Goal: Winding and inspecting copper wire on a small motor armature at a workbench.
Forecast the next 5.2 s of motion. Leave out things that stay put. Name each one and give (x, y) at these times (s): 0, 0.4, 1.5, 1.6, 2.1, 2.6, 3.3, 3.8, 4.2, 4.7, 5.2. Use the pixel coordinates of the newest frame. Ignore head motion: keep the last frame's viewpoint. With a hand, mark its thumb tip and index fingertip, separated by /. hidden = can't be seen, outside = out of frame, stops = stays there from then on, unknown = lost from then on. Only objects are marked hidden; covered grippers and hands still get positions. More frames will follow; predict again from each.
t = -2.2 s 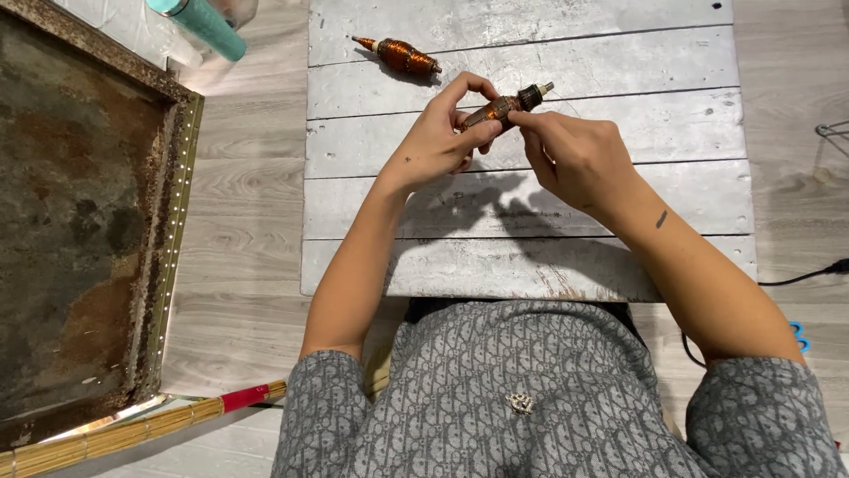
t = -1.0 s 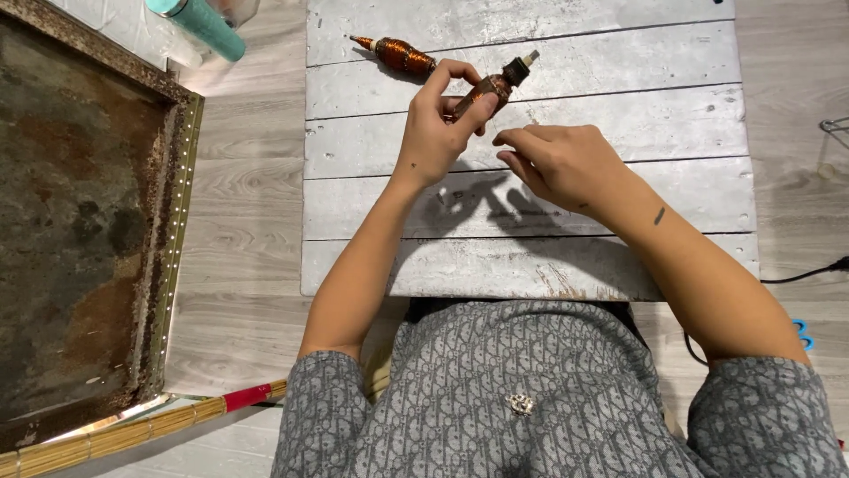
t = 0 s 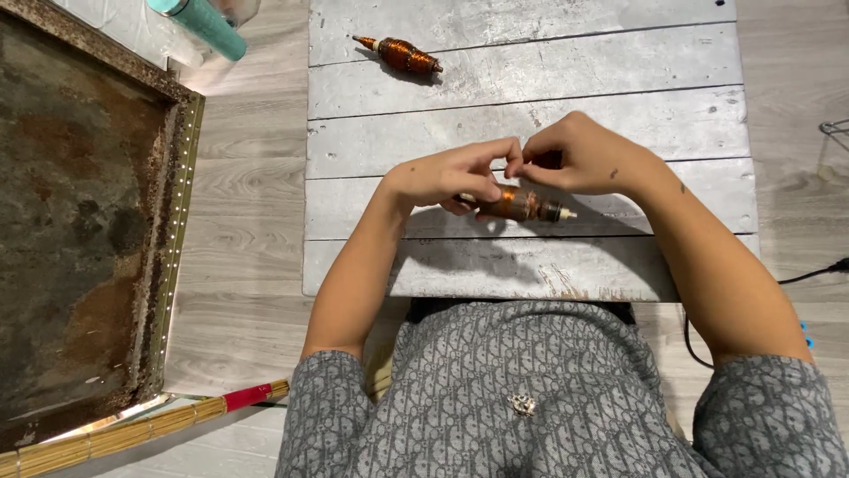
copper-wound motor armature with black end: (512, 203) (515, 160) (509, 190) (507, 180) (493, 104) (494, 109) (497, 110) (494, 177) (489, 176) (482, 100) (495, 142)
left hand: (506, 195)/(521, 178) (510, 161)/(506, 145) (503, 184)/(497, 169) (497, 179)/(503, 160) (475, 117)/(466, 100) (502, 115)/(487, 107) (505, 120)/(489, 106) (490, 180)/(506, 162) (500, 188)/(498, 166) (490, 116)/(495, 75) (486, 146)/(526, 100)
right hand: (520, 169)/(512, 171) (539, 129)/(542, 132) (526, 138)/(525, 139) (527, 137)/(531, 143) (518, 144)/(508, 138) (512, 148)/(508, 145) (514, 146)/(522, 148) (518, 142)/(522, 163) (513, 167)/(524, 171) (509, 157)/(494, 141) (521, 148)/(522, 154)

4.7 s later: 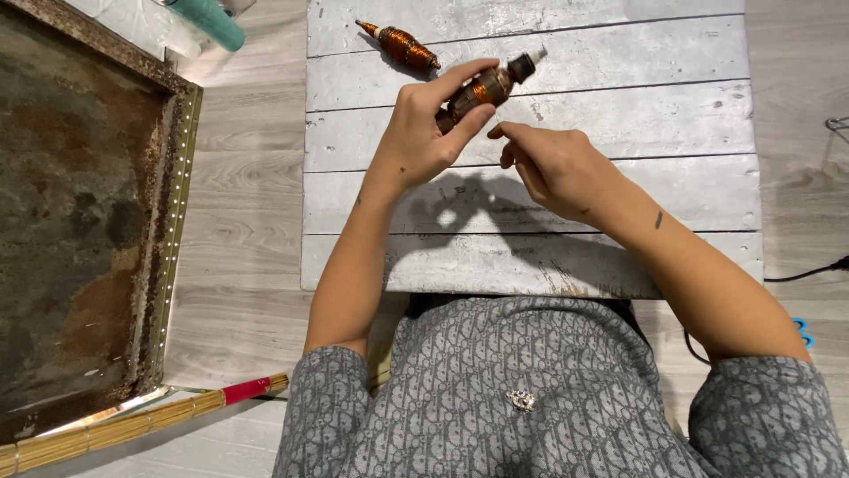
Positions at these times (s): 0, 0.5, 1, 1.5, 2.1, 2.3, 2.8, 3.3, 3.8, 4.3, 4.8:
copper-wound motor armature with black end: (483, 93) (496, 136) (495, 132) (493, 130) (477, 214) (429, 214) (411, 242) (366, 246) (275, 219) (328, 112) (434, 70)
copper-wound motor armature with tapered tip: (402, 48) (402, 48) (402, 48) (402, 48) (402, 48) (402, 48) (402, 48) (407, 49) (542, 27) (659, 17) (661, 4)
left hand: (491, 110)/(496, 67) (487, 140)/(528, 93) (487, 157)/(531, 117) (487, 153)/(524, 109) (467, 226)/(504, 211) (448, 242)/(455, 213) (431, 258)/(435, 245) (390, 260)/(392, 245) (292, 218)/(300, 209) (356, 115)/(358, 109) (461, 83)/(466, 80)
right hand: (510, 151)/(495, 136) (523, 142)/(523, 148) (529, 115)/(520, 134) (529, 118)/(511, 126) (502, 202)/(502, 190) (467, 194)/(475, 193) (452, 59)/(406, 61) (426, 24)/(407, 21) (572, 25)/(551, 3) (680, 33)/(687, 6) (526, 93)/outside

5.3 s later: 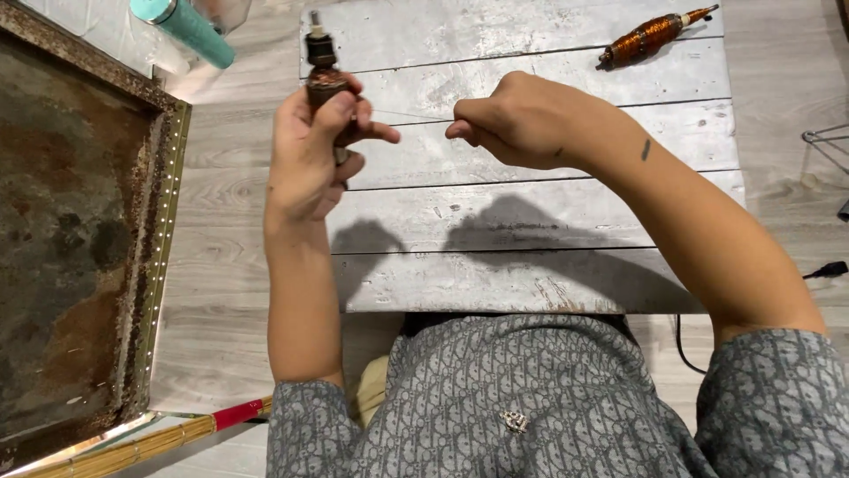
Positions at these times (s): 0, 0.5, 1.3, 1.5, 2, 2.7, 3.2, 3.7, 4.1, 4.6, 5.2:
copper-wound motor armature with black end: (329, 96) (271, 109) (238, 118) (247, 113) (410, 92) (472, 118) (482, 155) (489, 152) (512, 105) (484, 92) (472, 78)
left hand: (354, 91)/(358, 92) (292, 101)/(298, 104) (254, 105)/(259, 117) (264, 100)/(268, 114) (441, 95)/(435, 108) (488, 126)/(491, 89) (490, 200)/(519, 97) (489, 187)/(520, 106) (520, 144)/(498, 104) (493, 109)/(475, 86) (465, 101)/(478, 81)
right hand: (454, 133)/(493, 134) (483, 132)/(515, 130) (508, 123)/(534, 118) (538, 113)/(552, 106) (484, 137)/(486, 40) (501, 131)/(496, 90) (506, 158)/(482, 125) (501, 165)/(477, 138) (528, 114)/(517, 83) (520, 117)/(500, 101) (525, 133)/(517, 156)

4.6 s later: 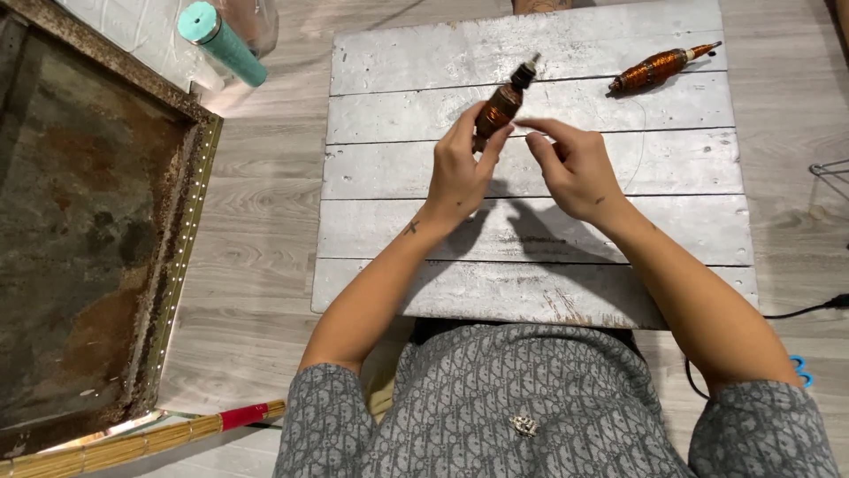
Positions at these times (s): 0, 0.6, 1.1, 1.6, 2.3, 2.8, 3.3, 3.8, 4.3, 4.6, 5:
copper-wound motor armature with black end: (499, 110) (488, 98) (522, 168) (482, 113) (494, 128) (506, 179) (493, 133) (483, 110) (502, 195) (487, 134) (490, 162)
left hand: (507, 125)/(491, 105) (481, 117)/(493, 101) (523, 183)/(514, 164) (480, 127)/(493, 114) (496, 146)/(487, 123) (501, 191)/(507, 177) (496, 152)/(485, 127) (481, 130)/(479, 116) (497, 206)/(492, 189) (487, 160)/(477, 130) (489, 187)/(493, 153)
right hand: (531, 134)/(513, 119) (535, 149)/(527, 170) (539, 149)/(553, 165) (524, 146)/(519, 158) (513, 167)/(519, 179) (536, 138)/(542, 153) (521, 164)/(520, 170) (509, 153)/(505, 156) (534, 144)/(542, 156) (506, 179)/(497, 177) (517, 168)/(517, 170)

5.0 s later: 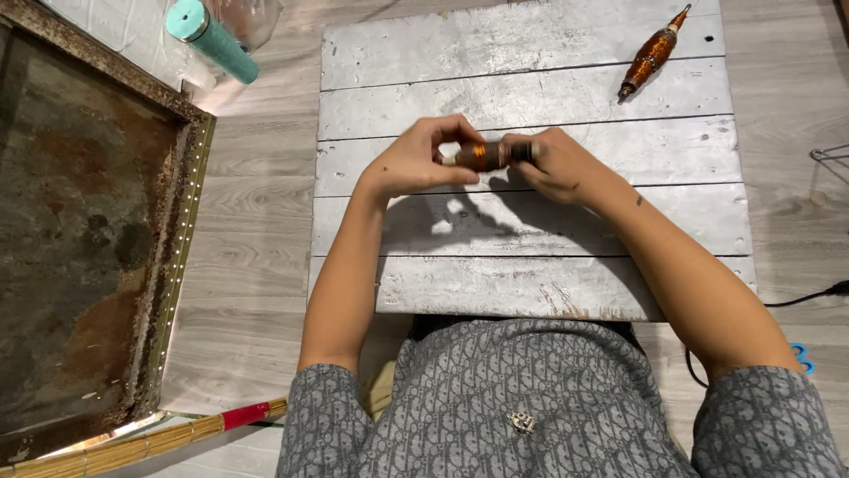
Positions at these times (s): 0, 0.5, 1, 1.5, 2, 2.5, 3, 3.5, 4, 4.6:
copper-wound motor armature with black end: (483, 157) (486, 156) (481, 154) (489, 151) (500, 181) (494, 144) (488, 157) (491, 168) (473, 127) (491, 157)
left hand: (482, 182)/(486, 147) (489, 178)/(482, 152) (480, 179)/(481, 150) (488, 175)/(481, 147) (493, 201)/(497, 172) (498, 169)/(486, 139) (483, 182)/(487, 142) (485, 190)/(481, 162) (469, 155)/(464, 117) (491, 179)/(482, 149)
right hand: (511, 161)/(511, 164) (501, 166)/(503, 173) (507, 164)/(511, 171) (500, 174)/(502, 179) (517, 154)/(517, 157) (501, 169)/(503, 169) (517, 163)/(519, 165) (513, 174)/(514, 182) (501, 168)/(490, 169) (493, 178)/(504, 188)

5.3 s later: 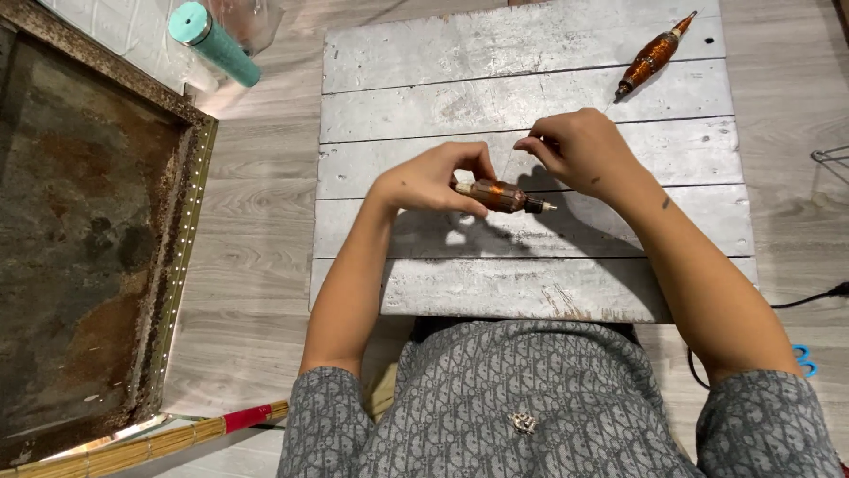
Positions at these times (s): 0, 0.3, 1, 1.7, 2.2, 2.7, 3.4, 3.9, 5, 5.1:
copper-wound motor armature with black end: (499, 197) (491, 144) (503, 193) (492, 171) (503, 131) (499, 171) (476, 118) (498, 167) (461, 76) (448, 73)
left hand: (488, 215)/(491, 182) (491, 171)/(477, 138) (497, 209)/(491, 180) (485, 189)/(489, 159) (504, 151)/(485, 127) (495, 187)/(501, 161) (472, 137)/(464, 112) (496, 181)/(491, 158) (457, 98)/(463, 79) (447, 90)/(451, 74)
right hand: (523, 138)/(533, 151) (507, 166)/(511, 172) (529, 152)/(538, 157) (528, 151)/(520, 149) (524, 161)/(527, 164) (532, 139)/(540, 153) (511, 155)/(508, 160) (525, 149)/(525, 157) (520, 129)/(516, 129) (527, 127)/(518, 130)

